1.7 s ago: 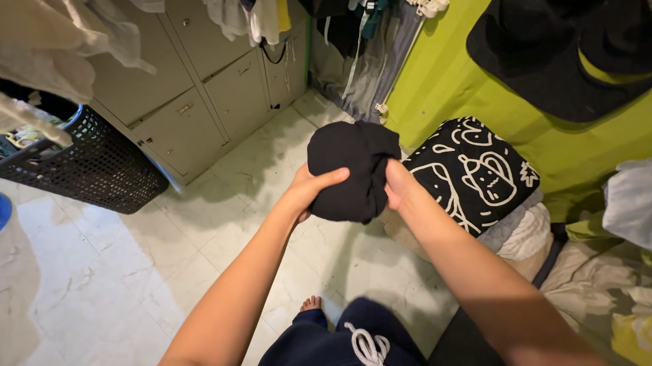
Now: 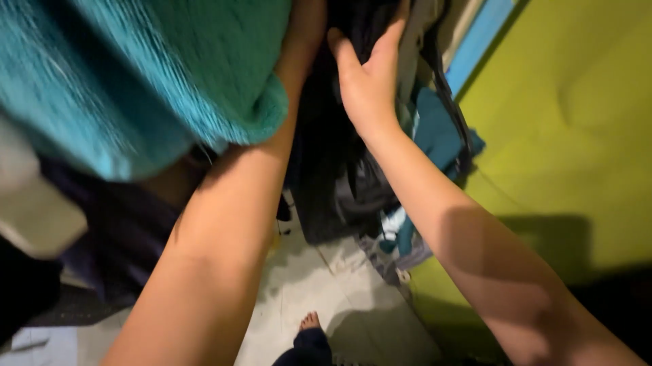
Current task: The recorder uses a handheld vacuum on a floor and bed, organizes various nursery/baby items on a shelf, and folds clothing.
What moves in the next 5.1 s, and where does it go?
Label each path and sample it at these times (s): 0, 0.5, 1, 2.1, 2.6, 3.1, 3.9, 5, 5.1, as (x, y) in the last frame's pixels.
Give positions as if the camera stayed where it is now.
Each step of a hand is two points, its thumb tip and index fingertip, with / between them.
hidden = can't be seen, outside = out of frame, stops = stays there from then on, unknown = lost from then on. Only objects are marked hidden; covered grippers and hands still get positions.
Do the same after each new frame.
plain black folded garment: (362, 24) outside outside outside hidden hidden hidden hidden hidden

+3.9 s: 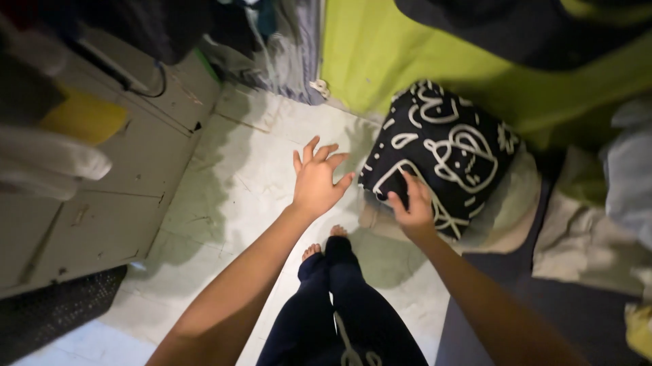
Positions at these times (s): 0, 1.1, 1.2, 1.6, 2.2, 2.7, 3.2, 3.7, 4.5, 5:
black blanket with white doodles: (440, 158) (440, 158) (440, 158) (425, 186) (421, 189) (412, 192) (429, 193) (442, 200) (512, 324) (500, 341)
left hand: (349, 178)/(348, 155) (354, 171)/(347, 171) (359, 176)/(353, 171) (367, 182)/(367, 173) (359, 168)/(366, 169) (370, 164)/(382, 162) (395, 180)/(396, 169) (414, 173)/(419, 173) (515, 298)/(513, 306) (503, 284)/(508, 295)
right hand: (391, 195)/(406, 173) (462, 228)/(447, 227) (455, 225)/(443, 223) (448, 226)/(448, 209) (454, 227)/(461, 231) (457, 230)/(460, 220) (464, 208)/(467, 201) (465, 207)/(470, 200) (492, 358)/(506, 361) (498, 350)/(503, 352)

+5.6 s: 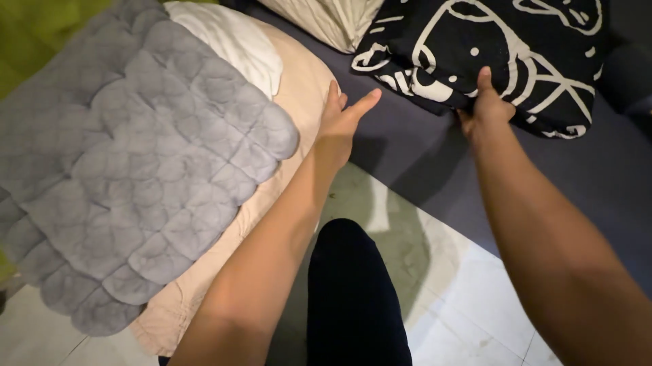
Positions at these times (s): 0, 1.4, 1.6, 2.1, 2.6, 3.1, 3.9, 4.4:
black blanket with white doodles: (489, 56) (492, 77) stops
grey quilted cushion: (138, 168) (128, 184) (164, 143) (581, 50) (494, 39) (560, 19) (573, 42) (571, 43)
left hand: (377, 94)/(334, 84) (57, 285)/outside (81, 252)/(7, 250) (412, 36)/outside (505, 119)/(468, 37) (490, 67)/outside (533, 145)/(577, 88) (530, 140)/(576, 86)
right hand: (487, 70)/(494, 84) (269, 153)/(245, 140) (348, 123)/(316, 92) outside (574, 103)/(557, 99) (615, 92)/(622, 73) (620, 152)/outside (594, 152)/(595, 173)

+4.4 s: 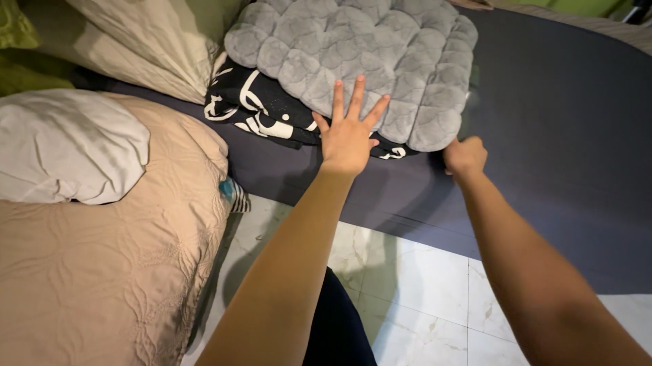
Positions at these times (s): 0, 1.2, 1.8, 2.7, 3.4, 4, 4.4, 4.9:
grey quilted cushion: (357, 66) (332, 44) (353, 53) stops
black handheld vacuum: (469, 117) (510, 105) stops
white garment: (66, 146) (66, 146) (66, 146) outside (47, 180) outside hidden hidden
black KEEP CALM shirt: hidden hidden hidden (34, 141) (109, 200) (126, 22) hidden hidden
left hand: (376, 144)/(389, 95) (276, 61)/(246, 31) (150, 129)/(72, 123) outside/(41, 141) outside unknown
right hand: (446, 139)/(455, 155) (407, 72)/(419, 50) (283, 98)/(284, 64) (122, 138)/(114, 160) (74, 181)/(55, 160) outside unknown

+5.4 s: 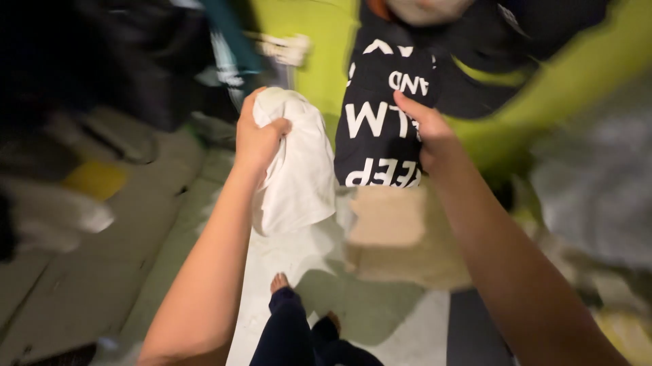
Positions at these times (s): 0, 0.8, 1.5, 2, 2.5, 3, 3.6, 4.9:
white garment: (293, 161) (115, 148) (84, 157) (111, 138) (181, 100) (307, 111) (555, 178) outside
black KEEP CALM shirt: (385, 117) (68, 14) outside outside (6, 20) (6, 20) hidden hidden
left hand: (283, 124)/(267, 89) (65, 90)/(3, 38) (3, 107)/outside (60, 100)/outside (110, 57)/(94, 22) (276, 48)/(268, 50) (577, 153)/(535, 145) outside
right hand: (395, 90)/(378, 93) outside outside outside outside/(99, 25) (309, 68)/(293, 61) (630, 160)/(578, 148) unknown

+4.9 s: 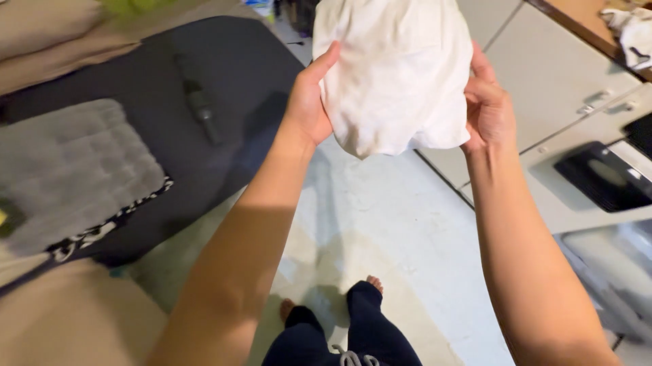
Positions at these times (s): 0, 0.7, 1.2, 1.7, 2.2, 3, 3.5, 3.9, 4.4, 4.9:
white garment: (395, 73) (523, 129) (525, 109) (494, 100) (468, 101) (484, 76) (464, 100) (456, 103) (473, 112) (472, 113)
left hand: (335, 41)/(364, 38) (526, 93)/(519, 87) (562, 90)/(551, 69) (490, 89)/(472, 65) (394, 54)/(378, 46) (404, 2)/outside (432, 21)/(459, 27) (441, 3)/outside (479, 74)/(458, 64) (473, 52)/(497, 56)
right hand: (460, 81)/(459, 36) (589, 55)/(577, 46) (612, 49)/(610, 24) (547, 80)/(597, 32) (573, 53)/(598, 35) (615, 38)/(641, 19) (584, 47)/(584, 36) (531, 45)/(522, 41) (537, 39)/(523, 39) (529, 42)/(500, 45)

